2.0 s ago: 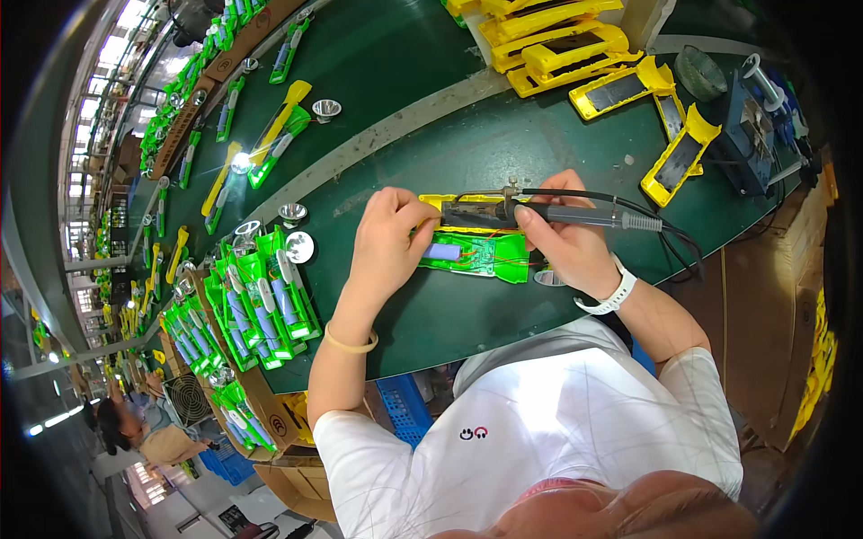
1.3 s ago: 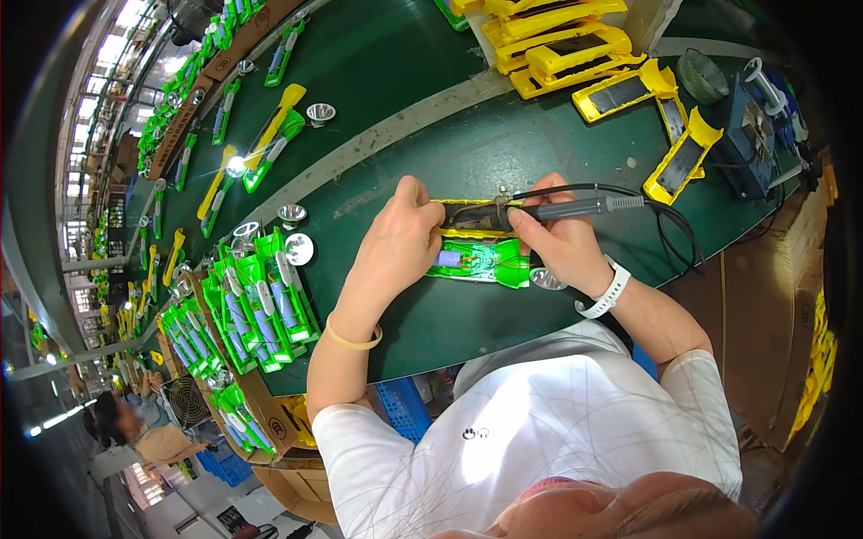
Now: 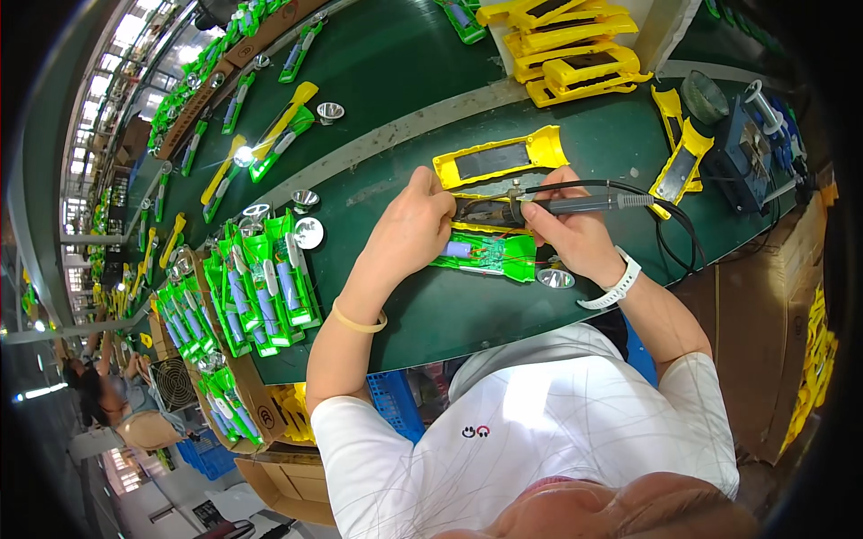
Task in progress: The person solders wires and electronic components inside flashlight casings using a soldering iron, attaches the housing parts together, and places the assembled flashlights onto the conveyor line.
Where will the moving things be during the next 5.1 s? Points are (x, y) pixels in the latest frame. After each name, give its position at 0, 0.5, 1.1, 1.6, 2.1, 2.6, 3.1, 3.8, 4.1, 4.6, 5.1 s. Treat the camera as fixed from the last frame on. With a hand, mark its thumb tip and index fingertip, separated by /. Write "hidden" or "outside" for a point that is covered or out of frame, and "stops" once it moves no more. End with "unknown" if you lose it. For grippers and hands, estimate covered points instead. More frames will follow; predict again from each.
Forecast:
grey soldering iron: (566, 205) (565, 203) (623, 146) (658, 209) (648, 222) (654, 224) (642, 209) (639, 249) (628, 255) (636, 252) (640, 255)
yellow flashlight casing: (485, 213) (486, 213) (509, 219) (520, 234) (389, 52) (362, 52) stops
green flashlight body with battery: (481, 253) (481, 253) (481, 253) (486, 262) (395, 68) (374, 70) stops
yellow flashlight casing: (499, 158) (499, 158) (513, 162) (551, 187) (548, 185) (553, 185) (533, 201) stops
green flashlight body with battery: (461, 19) (461, 19) (461, 19) (461, 19) (461, 19) (439, 7) (547, 258) (525, 234) (519, 235) stops
left hand: (441, 218)/(445, 216) (442, 219)/(446, 213) (440, 218)/(446, 213) (457, 250)/(460, 211) (378, 100)/(349, 81) (460, 41)/(430, 28) (485, 279)/(489, 276) (512, 252)/(513, 244) (509, 251)/(508, 242) (511, 249)/(508, 242) (502, 281)/(489, 271)
right hand: (525, 211)/(538, 198) (523, 208)/(538, 197) (609, 136)/(598, 128) (655, 195)/(642, 179) (644, 220)/(633, 202) (648, 226)/(635, 206) (634, 199)/(617, 188) (612, 246)/(623, 232) (594, 254)/(603, 246) (611, 249)/(619, 235) (609, 254)/(621, 236)

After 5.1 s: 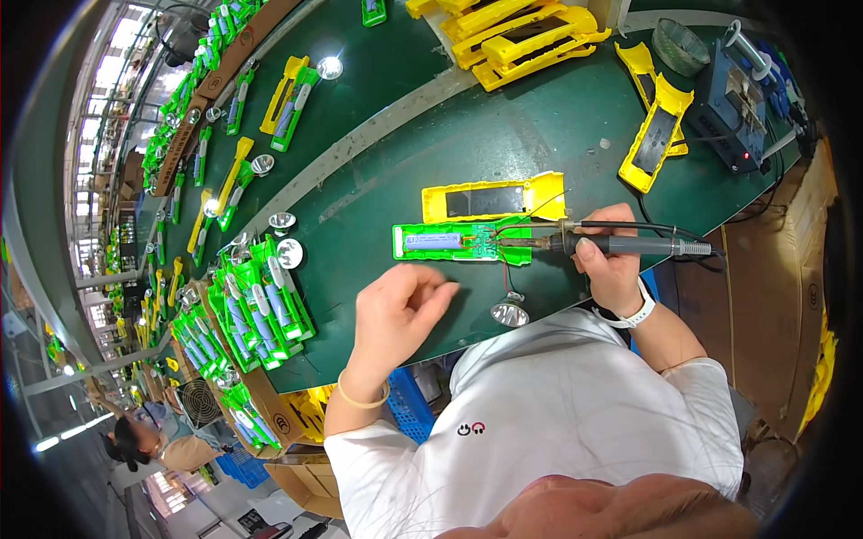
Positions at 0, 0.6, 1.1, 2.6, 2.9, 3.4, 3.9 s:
grey soldering iron: (610, 245) (608, 250) (601, 249) (619, 184) (638, 216) (618, 224) (616, 205)
yellow flashlight casing: (492, 199) (492, 199) (492, 199) (490, 211) (489, 217) (487, 218) (494, 215)
left hand: (453, 290)/(438, 282) (460, 268)/(473, 254) (463, 274)/(473, 255) (498, 225)/(501, 218) stops
right hand: (572, 247)/(586, 225) (569, 251)/(580, 235) (563, 250)/(580, 233) (608, 173)/(603, 166) (609, 214)/(619, 199) (583, 229)/(596, 214) (590, 199)/(596, 182)

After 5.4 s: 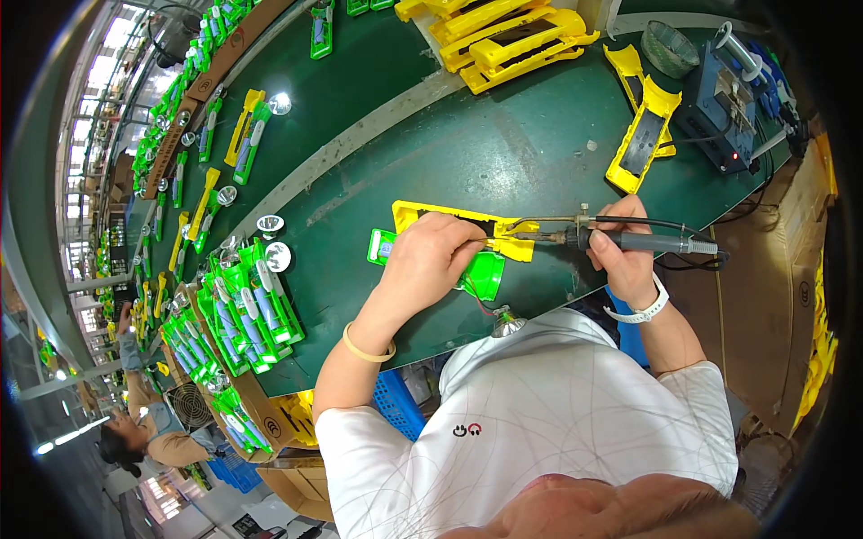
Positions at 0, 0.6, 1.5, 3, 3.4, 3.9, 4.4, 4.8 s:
grey soldering iron: (620, 241) (597, 240) (594, 203) (626, 198) (576, 136) (628, 147) (633, 155) (632, 169)
yellow flashlight casing: (465, 226) (471, 221) (476, 222) (490, 220) (492, 218) (495, 217) (378, 105) (354, 77)
green flashlight body with battery: (437, 260) (437, 260) (437, 260) (437, 260) (437, 260) (437, 260) (380, 122) (345, 101)
yellow flashlight casing: (643, 135) (643, 135) (643, 135) (643, 135) (553, 148) (518, 160) (525, 155) (527, 158)
left hand: (479, 246)/(479, 238) (479, 237)/(480, 231) (490, 236)/(487, 226) (433, 224)/(437, 217) (434, 222)/(435, 217) (434, 205)/(431, 194) (364, 152)/(339, 128) (374, 19)/(345, 12)
right hand: (590, 236)/(605, 226) (562, 240)/(578, 231) (569, 196)/(571, 180) (591, 188)/(602, 177) (560, 125)/(552, 119) (617, 135)/(605, 127) (626, 147)/(616, 138) (630, 168)/(619, 161)

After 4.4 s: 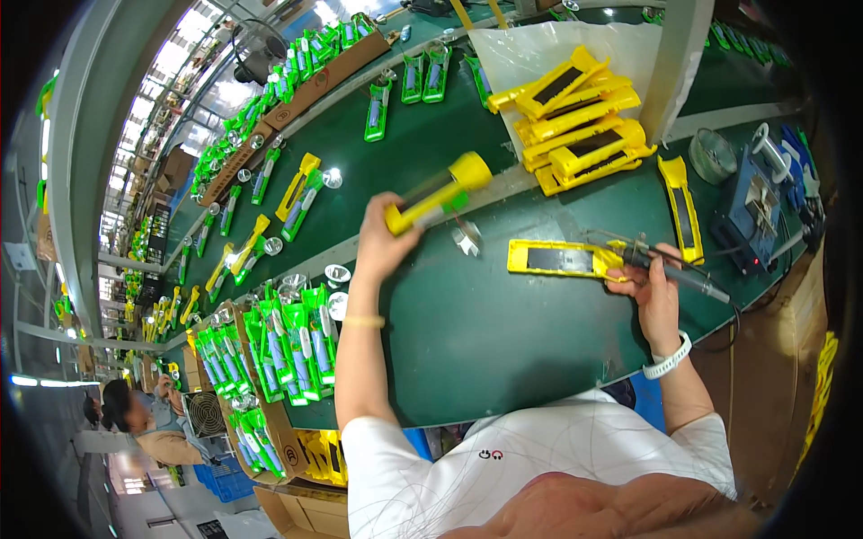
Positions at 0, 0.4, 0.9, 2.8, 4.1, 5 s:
grey soldering iron: (661, 265) (657, 281) (660, 281) (630, 319) (597, 331) (610, 326)
yellow flashlight casing: (437, 193) (376, 178) stops
green flashlight body with battery: (437, 212) (366, 202) stops
yellow flashlight casing: (564, 259) (564, 265) (564, 263) (506, 288) stops
green flashlight body with battery: (436, 73) (436, 73) (395, 100) (489, 325) (483, 323) (481, 325)
green flashlight body with reflector: (413, 78) (410, 67) (342, 135) stops
left hand: (417, 231)/(397, 203) (439, 88)/(411, 74) (402, 120)/(375, 104) (482, 337)/(484, 312) (483, 331)/(481, 325) (463, 355)/(458, 346)
right hand: (656, 259)/(648, 246) (655, 282)/(647, 270) (659, 280)/(650, 265) (608, 314)/(617, 301) (560, 333)/(578, 318) (578, 323)/(594, 312)

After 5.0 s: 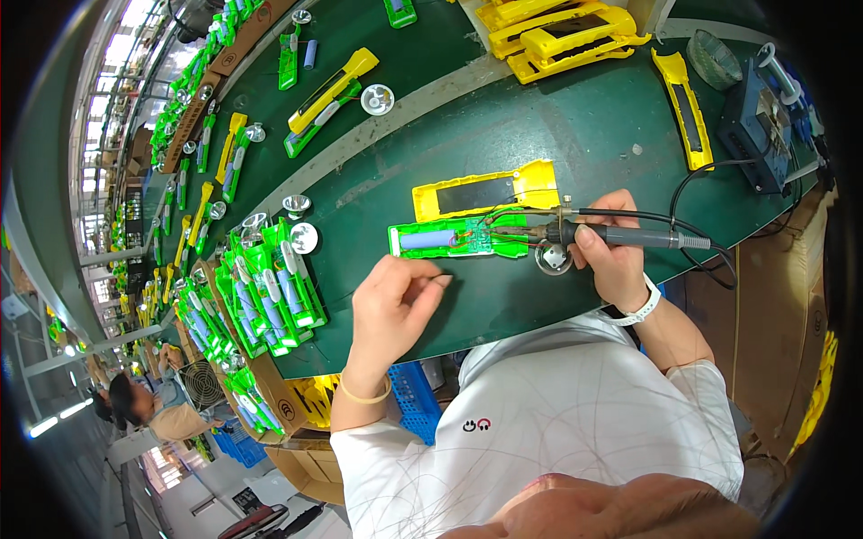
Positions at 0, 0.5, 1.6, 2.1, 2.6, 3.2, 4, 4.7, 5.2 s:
grey soldering iron: (614, 236) (606, 240) (661, 205) (682, 190) (675, 192) (672, 191) (672, 190) (677, 169) (679, 164)
green flashlight body with reflector: (287, 59) (287, 59) (287, 59) (287, 59) (275, 57) (277, 65) (277, 72) (193, 361) (244, 397)
light blue battery: (310, 54) (310, 54) (310, 54) (283, 54) (276, 71) hidden hidden hidden hidden
left hand: (441, 277)/(434, 266) (454, 266)/(465, 246) (463, 268)/(471, 239) (306, 63)/(298, 60) (276, 78)/(270, 82) (285, 95)/(268, 82) (284, 94)/(268, 88) (215, 376)/(190, 372) (226, 389)/(199, 383)
right hand: (575, 231)/(593, 218) (566, 238)/(584, 223) (662, 196)/(665, 183) (674, 175)/(673, 170) (674, 179)/(671, 174) (666, 179)/(668, 173) (667, 173)/(665, 169) (669, 164)/(663, 151) (666, 159)/(661, 152)

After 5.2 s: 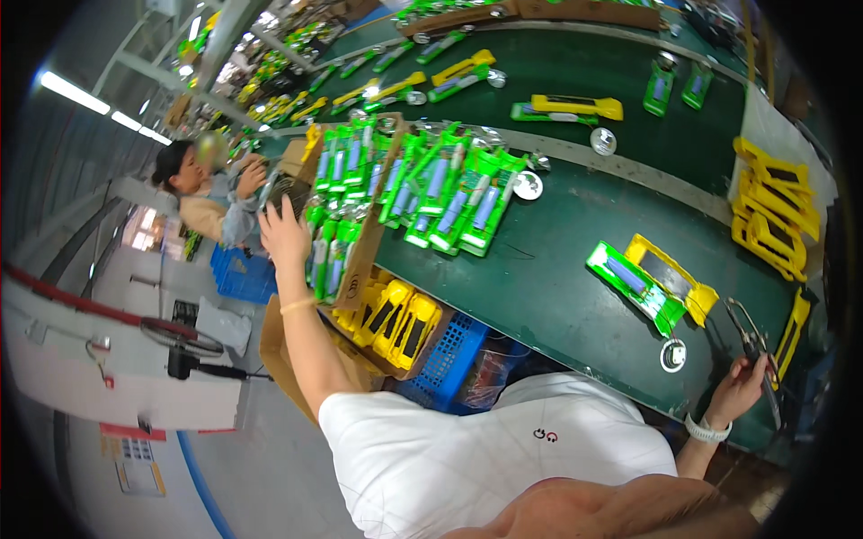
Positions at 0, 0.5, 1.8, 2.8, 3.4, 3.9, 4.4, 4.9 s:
grey soldering iron: (760, 371) (758, 374) (751, 376) (733, 342) (733, 352) (736, 358) (736, 393) (711, 401)
yellow flashlight casing: (670, 278) (670, 278) (681, 281) (666, 294) (666, 301) (661, 296) stops
left hand: (310, 222)/(292, 195) (610, 470)/(655, 501) (670, 283)/(666, 277) (659, 313)/(664, 307) (658, 315)/(657, 303) (649, 320)/(657, 300) (651, 313)/(658, 309) (652, 308)/(656, 306)
right hand: (758, 360)/(757, 354) (762, 361)/(763, 360) (758, 368)/(758, 364) (734, 332)/(739, 323) (732, 341)/(738, 333) (735, 348)/(738, 341) (735, 382)/(741, 381) (691, 379)/(711, 380)

